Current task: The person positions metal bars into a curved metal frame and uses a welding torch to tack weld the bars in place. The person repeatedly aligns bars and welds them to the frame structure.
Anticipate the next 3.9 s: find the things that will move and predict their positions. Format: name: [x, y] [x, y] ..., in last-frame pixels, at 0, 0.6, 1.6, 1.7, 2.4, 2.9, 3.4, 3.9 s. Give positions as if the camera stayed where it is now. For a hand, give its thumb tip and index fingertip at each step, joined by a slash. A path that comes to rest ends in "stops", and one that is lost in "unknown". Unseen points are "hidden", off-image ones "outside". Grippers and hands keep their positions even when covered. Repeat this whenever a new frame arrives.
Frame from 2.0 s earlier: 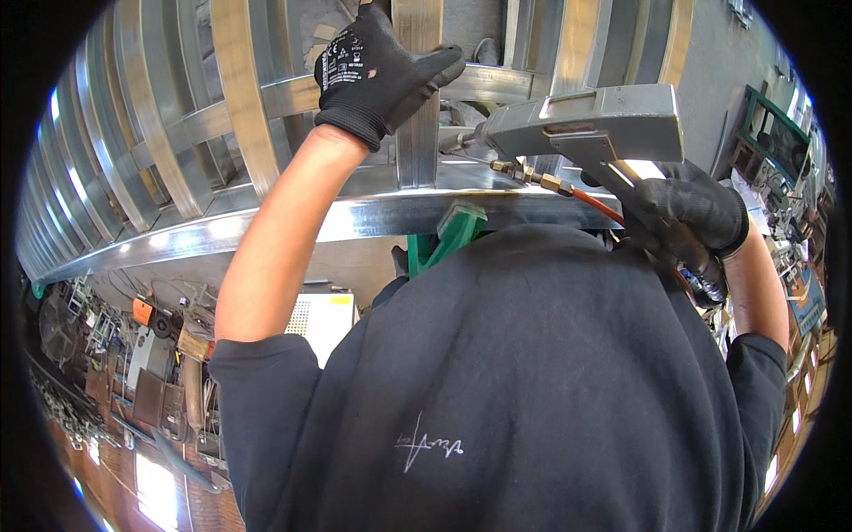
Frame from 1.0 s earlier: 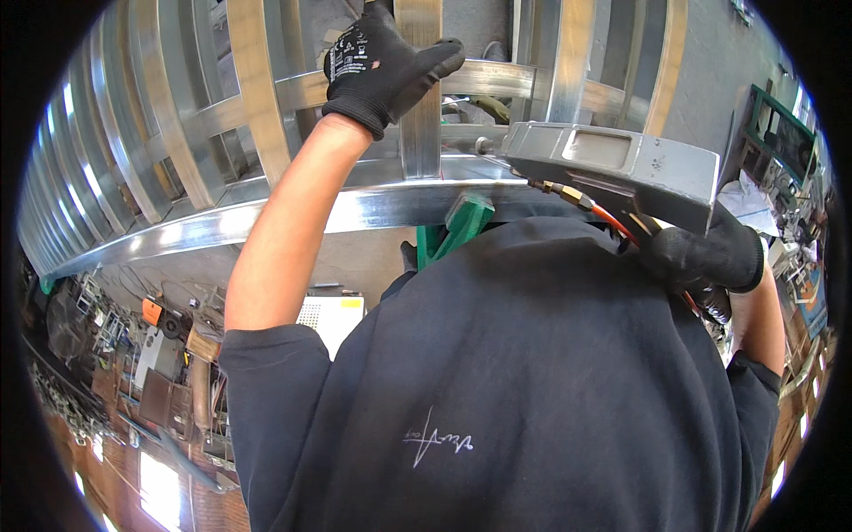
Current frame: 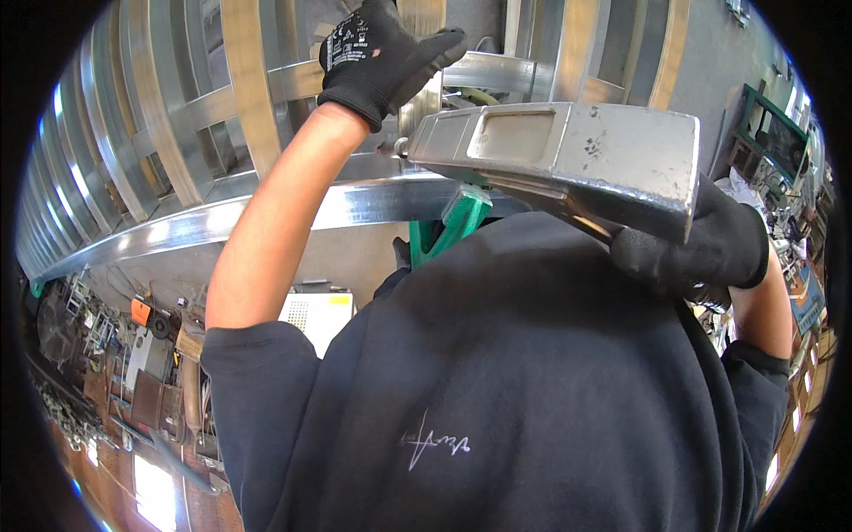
gray handheld welding gun: [559, 153] [619, 181] [600, 138] [597, 136] [613, 138] [608, 141] stops
left hand: [453, 52]/outside [452, 60]/outside [456, 49]/outside [453, 53]/outside [445, 20]/outside [336, 13]/outside [190, 222]/[185, 216] [198, 222]/[205, 197]
right hand: [616, 256]/[594, 210] [673, 250]/[650, 204] [669, 190]/[640, 163] [668, 192]/[642, 162] [672, 199]/[646, 165] [673, 194]/[640, 169] [668, 200]/[637, 172] [675, 207]/[643, 176]

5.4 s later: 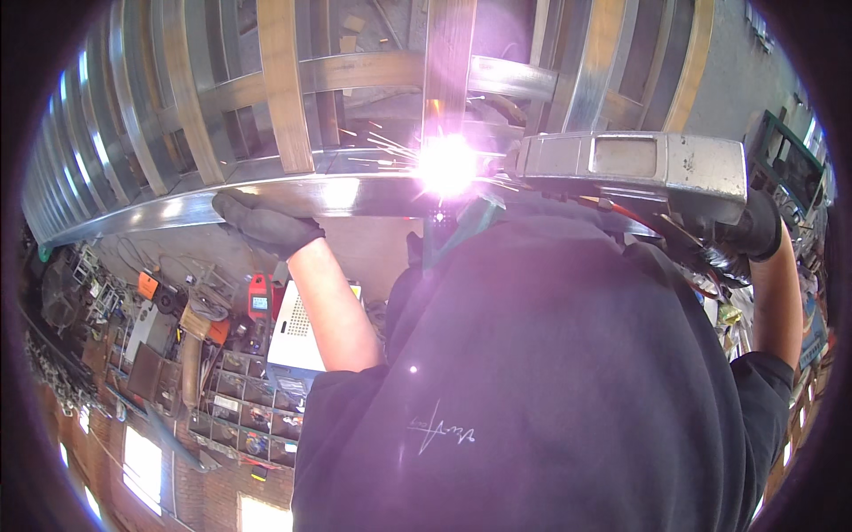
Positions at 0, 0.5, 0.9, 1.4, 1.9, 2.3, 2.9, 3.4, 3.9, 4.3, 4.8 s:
gray handheld welding gun: [631, 165] [632, 170] [633, 170] [743, 259] [702, 308] [704, 295] [622, 287] [527, 357] [602, 212] [615, 199] [618, 176]
wooden spacer block with metal strip: hidden hidden hidden hidden hidden outside [372, 55] [389, 55] [366, 65] stops
left hand: [216, 202]/[236, 181] [215, 203]/[230, 183] [218, 198]/[220, 195] [565, 1]/outside unknown
right hand: [690, 223]/[665, 184] [694, 223]/[666, 193] [698, 224]/[677, 195] [714, 330]/[694, 275] [666, 378]/[660, 315] [672, 353]/[663, 299] [590, 358]/[565, 315] [467, 411]/[484, 355] [534, 245]/[547, 224] [548, 227]/[557, 216] [547, 209]/[565, 191]

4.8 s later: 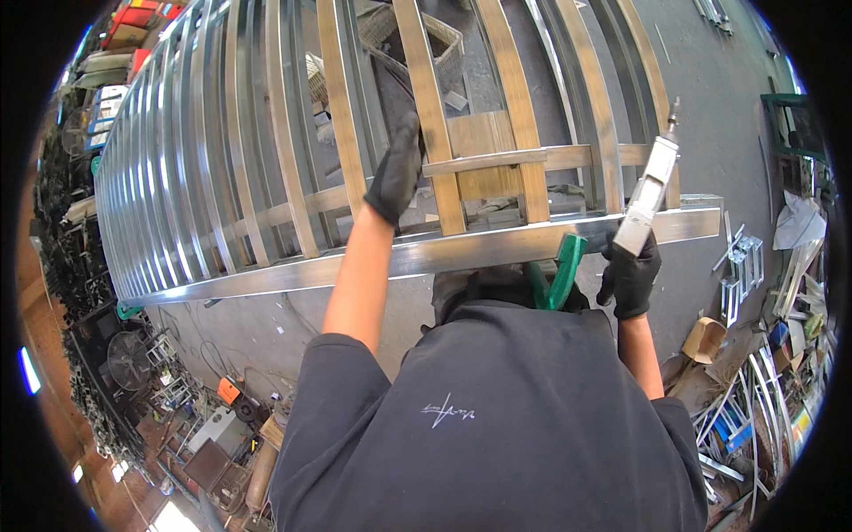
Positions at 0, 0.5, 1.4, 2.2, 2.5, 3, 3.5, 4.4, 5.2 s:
gray handheld welding gun: [647, 196] [617, 173] [613, 161] [599, 178] [599, 174] [596, 173] [598, 171] [593, 179] [594, 185]
left hand: [408, 118]/[433, 108] [454, 217]/[437, 211] [452, 210]/[439, 206] [445, 223]/[440, 215] [443, 223]/[438, 215] [438, 222]/[438, 213] [441, 218]/[436, 212] [442, 219]/[435, 218] [445, 220]/[437, 220]
right hand: [613, 238]/[620, 223] [600, 226]/[608, 211] [594, 210]/[603, 196] [592, 229]/[608, 217] [593, 229]/[606, 223] [596, 226]/[607, 219] [590, 221]/[605, 213] [589, 222]/[598, 209] [587, 228]/[598, 210]

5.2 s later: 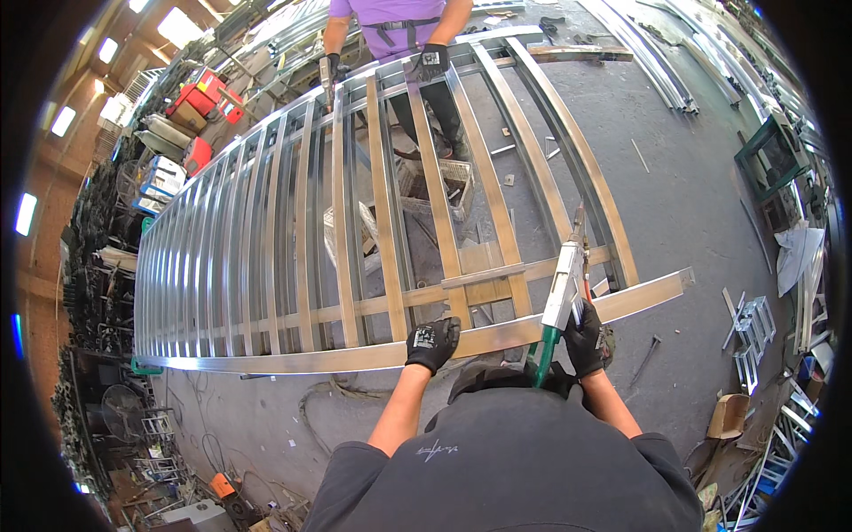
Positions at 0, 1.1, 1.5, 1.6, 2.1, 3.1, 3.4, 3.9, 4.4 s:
gray handheld welding gun: [566, 285] [564, 286] [583, 281] [608, 268] [558, 301] [569, 282] [557, 288] [551, 288] [550, 290]
left hand: [456, 326]/[451, 328] [455, 328]/[451, 327] [441, 329]/[447, 321] [419, 295]/[420, 283] [449, 212]/[444, 208] stops
right hand: [564, 318]/[572, 304] [563, 320]/[572, 304] [578, 325]/[586, 304] [604, 321]/[603, 308] [584, 300]/[569, 288] [576, 279]/[567, 274] stops

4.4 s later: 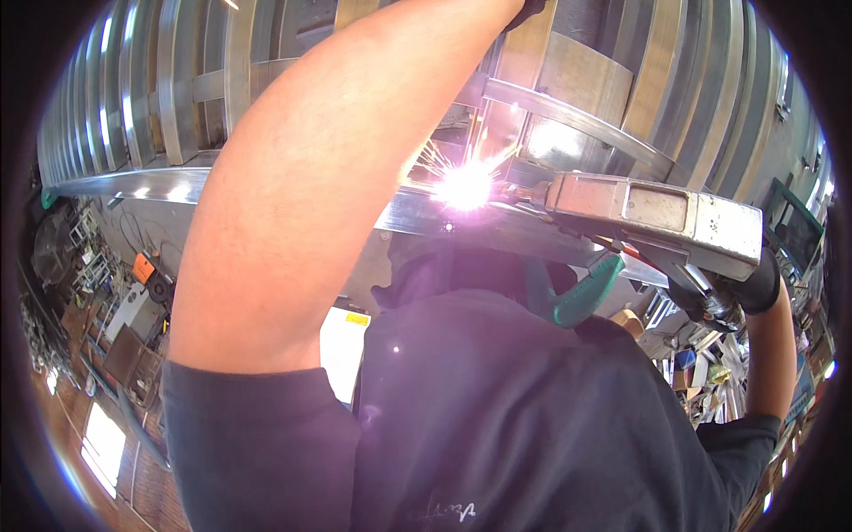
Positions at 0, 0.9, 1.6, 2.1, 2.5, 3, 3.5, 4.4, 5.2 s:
gray handheld welding gun: [655, 219] [653, 223] [658, 230] [662, 233] [664, 237] [666, 240] [668, 242] [668, 252] [626, 388]
left hand: outside [246, 151]/[204, 140] [243, 155]/[212, 136] [241, 153]/[214, 133] [243, 152]/[216, 130] [243, 151]/[215, 129] [242, 154]/[216, 133] [243, 149]/[221, 130] [341, 71]/[317, 8]
right hand: [701, 259]/[684, 229] [696, 273]/[679, 234] [702, 274]/[686, 229] [703, 271]/[688, 224] [703, 270]/[688, 221] [703, 272]/[690, 220] [704, 272]/[691, 218] [708, 285]/[701, 227] [522, 392]/[555, 362]

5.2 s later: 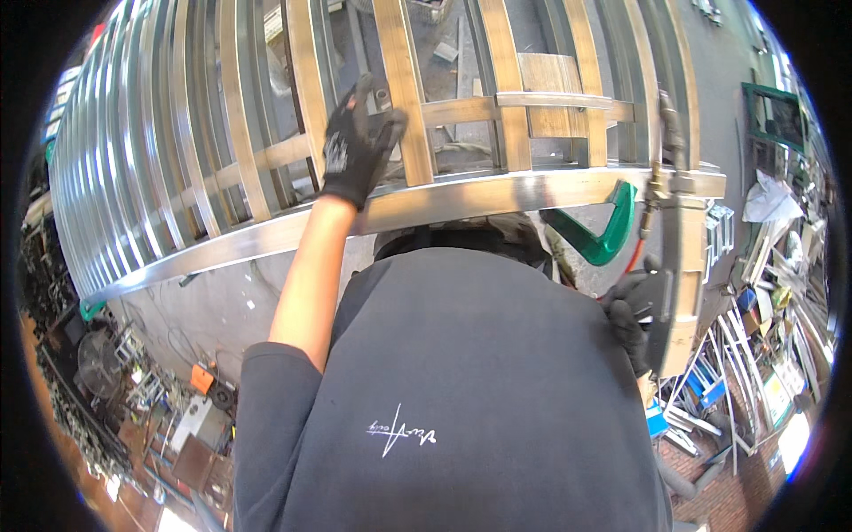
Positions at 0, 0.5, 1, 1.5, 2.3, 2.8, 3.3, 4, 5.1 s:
gray handheld welding gun: [679, 259] hidden [737, 98] [636, 40] [562, 100] [568, 106] [561, 90] [550, 92] [545, 98]
left hand: [401, 118]/[368, 78] [425, 69]/[411, 73] [420, 74]/[407, 73] [414, 98]/[406, 84] [411, 98]/[411, 86] [417, 96]/[408, 83] [412, 100]/[403, 87] [423, 97]/[417, 83] [443, 68]/[430, 59]

